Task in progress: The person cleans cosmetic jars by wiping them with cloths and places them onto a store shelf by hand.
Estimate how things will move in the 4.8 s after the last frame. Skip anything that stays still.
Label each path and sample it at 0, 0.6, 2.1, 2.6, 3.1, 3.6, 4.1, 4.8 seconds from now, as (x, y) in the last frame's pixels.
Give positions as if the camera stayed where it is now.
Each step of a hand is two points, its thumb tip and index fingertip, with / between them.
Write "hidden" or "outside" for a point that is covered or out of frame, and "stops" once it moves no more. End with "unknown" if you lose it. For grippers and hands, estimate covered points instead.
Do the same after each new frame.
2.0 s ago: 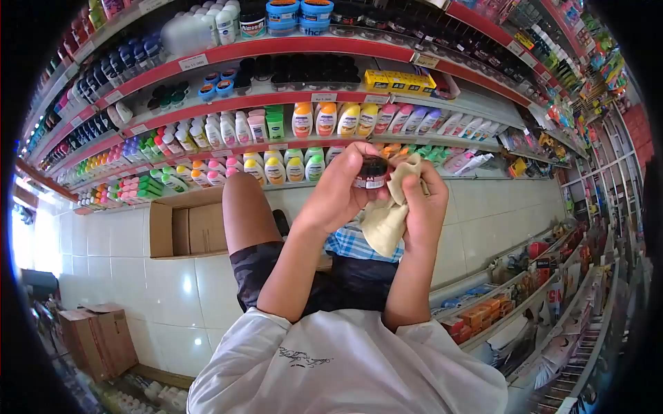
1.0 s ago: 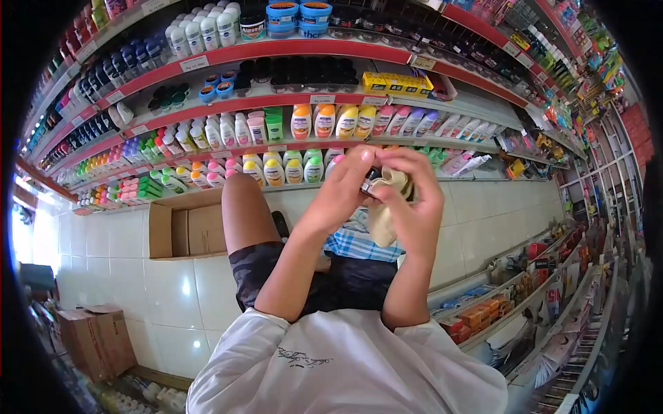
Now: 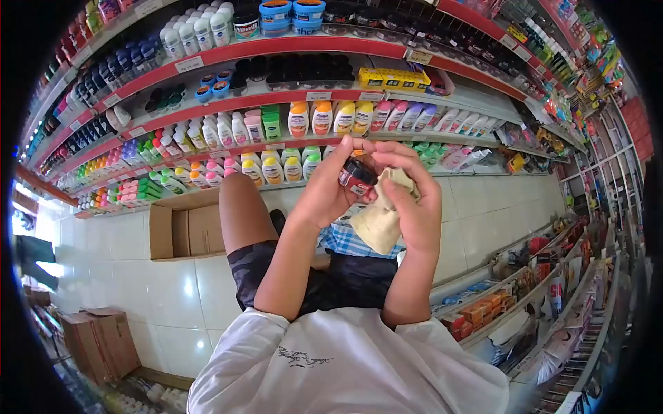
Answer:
small cosmetic jar with black lid: (357, 177) (354, 174) (343, 159) (333, 155) (340, 164) (317, 167) (319, 164) (332, 170)
pale yellow cloth: (381, 215) (375, 190) (362, 196) (347, 193) (355, 214) (339, 222) (334, 224) (347, 223)
left hand: (345, 137)/(372, 147) (341, 134)/(370, 146) (345, 168)/(344, 135) (330, 161)/(324, 129) (343, 185)/(336, 135) (306, 218)/(308, 133) (268, 192)/(300, 128) (294, 159)/(315, 140)
right hand: (379, 181)/(377, 156) (361, 184)/(370, 156) (367, 177)/(378, 163) (337, 192)/(343, 182) (365, 185)/(377, 177) (336, 195)/(345, 188) (332, 195)/(340, 190) (352, 186)/(361, 179)

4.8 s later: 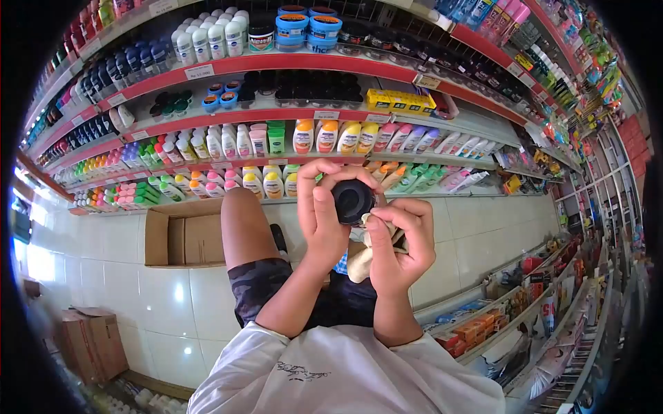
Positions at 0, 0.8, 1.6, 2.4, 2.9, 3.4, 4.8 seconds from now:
small cosmetic jar with black lid: (352, 202) (356, 196) (393, 187) (388, 189) (388, 186) (390, 198) (361, 218)
pale yellow cloth: (363, 254) (370, 247) (383, 243) (388, 244) (382, 243) (385, 250) (378, 252)
left hand: (316, 190)/(335, 170) (300, 168)/(336, 180) (393, 205)/(380, 162) (396, 197)/(393, 161) (385, 209)/(384, 167) (374, 215)/(399, 178) (343, 178)/(378, 205)
right hand: (369, 218)/(378, 212) (377, 202)/(382, 196) (410, 200)/(414, 199) (413, 197)/(415, 195) (403, 203)/(408, 201) (415, 207)/(420, 205) (376, 216)/(383, 207)

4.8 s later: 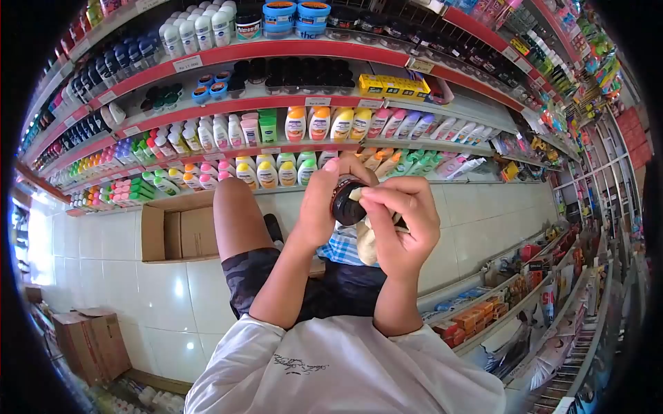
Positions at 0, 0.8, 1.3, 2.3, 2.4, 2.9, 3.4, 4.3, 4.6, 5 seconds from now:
small cosmetic jar with black lid: (349, 202) (341, 201) (326, 195) (322, 177) (324, 178) (321, 185) (317, 170) (320, 175) (337, 182) (329, 181)
pale yellow cloth: (368, 238) (368, 246) (359, 256) (352, 258) (352, 254) (355, 262) (359, 247) (369, 231) (355, 242) (353, 249)
left hand: (329, 161)/(367, 188) (315, 167)/(364, 187) (278, 182)/(332, 170) (299, 212)/(304, 162) (292, 199)/(308, 156) (286, 192)/(308, 163) (280, 156)/(312, 146) (289, 148)/(325, 151) (304, 156)/(341, 157) (292, 160)/(327, 157)
right hand: (364, 199)/(371, 190) (365, 198)/(367, 187) (355, 206)/(355, 197) (338, 217)/(335, 208) (338, 217)/(337, 206) (334, 209)/(335, 195) (346, 202)/(346, 188) (371, 189)/(376, 174) (348, 194)/(352, 176) (339, 200)/(339, 185)

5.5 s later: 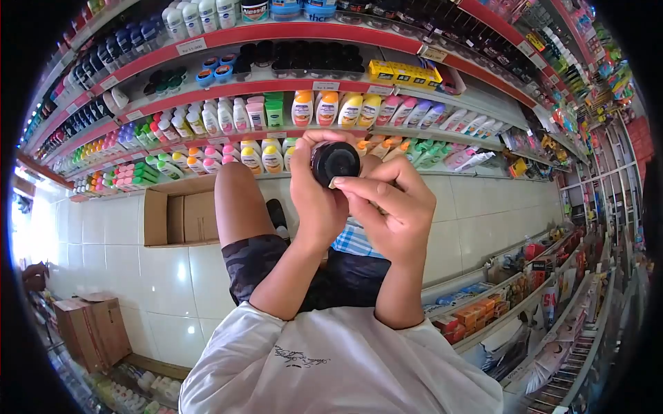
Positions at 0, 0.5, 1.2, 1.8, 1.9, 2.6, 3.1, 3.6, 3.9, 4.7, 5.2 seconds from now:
small cosmetic jar with black lid: (336, 165) (354, 170) (347, 169) (334, 167) (332, 162) (332, 157) (260, 155) (208, 128) (207, 121) (208, 118) (236, 121)
pale yellow cloth: (381, 210) (395, 229) (372, 227) (372, 232) (373, 233) (366, 199) (324, 208) (268, 187) (266, 207) (216, 245) (234, 236)
left hand: (299, 141)/(336, 140) (325, 134)/(361, 146) (335, 143)/(356, 144) (300, 137)/(336, 141) (300, 135)/(334, 139) (300, 130)/(335, 136) (206, 147)/(249, 130) (184, 135)/(195, 106) (183, 131)/(203, 103) (203, 122)/(194, 100) (232, 124)/(231, 108)
right hand: (351, 189)/(346, 177) (374, 181)/(375, 170) (360, 172)/(355, 160) (367, 182)/(361, 166) (371, 183)/(367, 167) (373, 183)/(386, 142) (331, 164)/(330, 149) (271, 183)/(265, 171) (277, 207)/(284, 202) (256, 219)/(254, 214) (293, 232)/(289, 217)

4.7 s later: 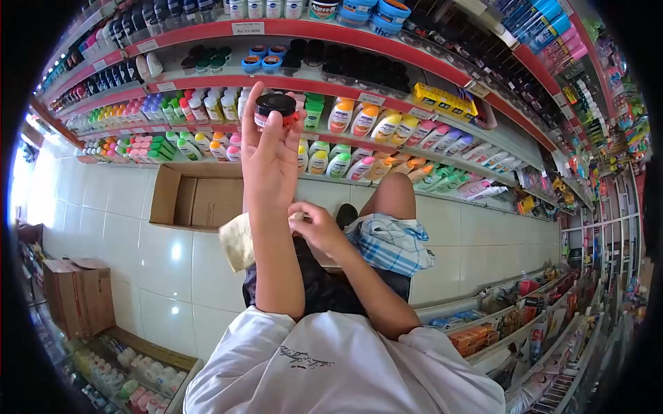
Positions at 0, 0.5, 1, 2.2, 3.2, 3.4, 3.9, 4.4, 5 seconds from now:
small cosmetic jar with black lid: (276, 111) (290, 118) (387, 167) hidden (339, 206) (338, 203) (337, 193) (328, 144) (323, 158)
pale yellow cloth: (241, 240) (262, 234) stops
blue and white plaid cloth: (393, 245) (393, 245) (417, 202) (401, 225) (357, 262) (356, 260) (360, 247) (344, 211) (342, 200)
left hand: (272, 114)/(261, 87) (286, 120)/(286, 103) (376, 141)/(394, 157) (398, 163)/(416, 177) (331, 191)/(344, 199) (331, 189)/(346, 199) (322, 176)/(334, 181) (324, 129)/(334, 136) (310, 140)/(325, 149)
right hand: (289, 220)/(287, 214) (325, 240)/(323, 223) (429, 208)/(432, 190) (416, 196)/(427, 184) (345, 213)/(346, 209) (339, 210)/(344, 207) (340, 194)/(345, 183) (322, 153)/(327, 149) (329, 144)/(334, 143)

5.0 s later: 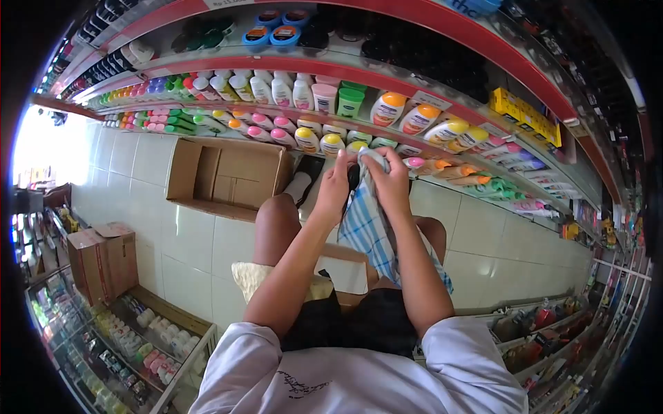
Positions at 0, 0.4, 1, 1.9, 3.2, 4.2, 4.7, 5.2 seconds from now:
small cosmetic jar with black lid: (354, 174) (362, 176) (386, 165) (357, 155) (362, 146) (369, 150) (374, 156) (368, 143)
blue and white plaid cloth: (373, 223) (369, 226) (378, 233) (394, 330) (387, 273) (393, 282) (383, 277) (383, 277)
left hand: (339, 150)/(360, 159) (346, 145)/(369, 162) (370, 141)/(386, 154) (349, 140)/(353, 138) (369, 152)/(355, 134) (375, 157)/(363, 142) (382, 168)/(360, 145) (361, 158)/(350, 136)
right hand: (363, 162)/(371, 158) (376, 168)/(383, 160) (392, 180)/(388, 155) (411, 294)/(404, 281) (437, 291)/(439, 274) (420, 276)/(427, 256) (388, 174)/(394, 153) (383, 147)/(381, 131)

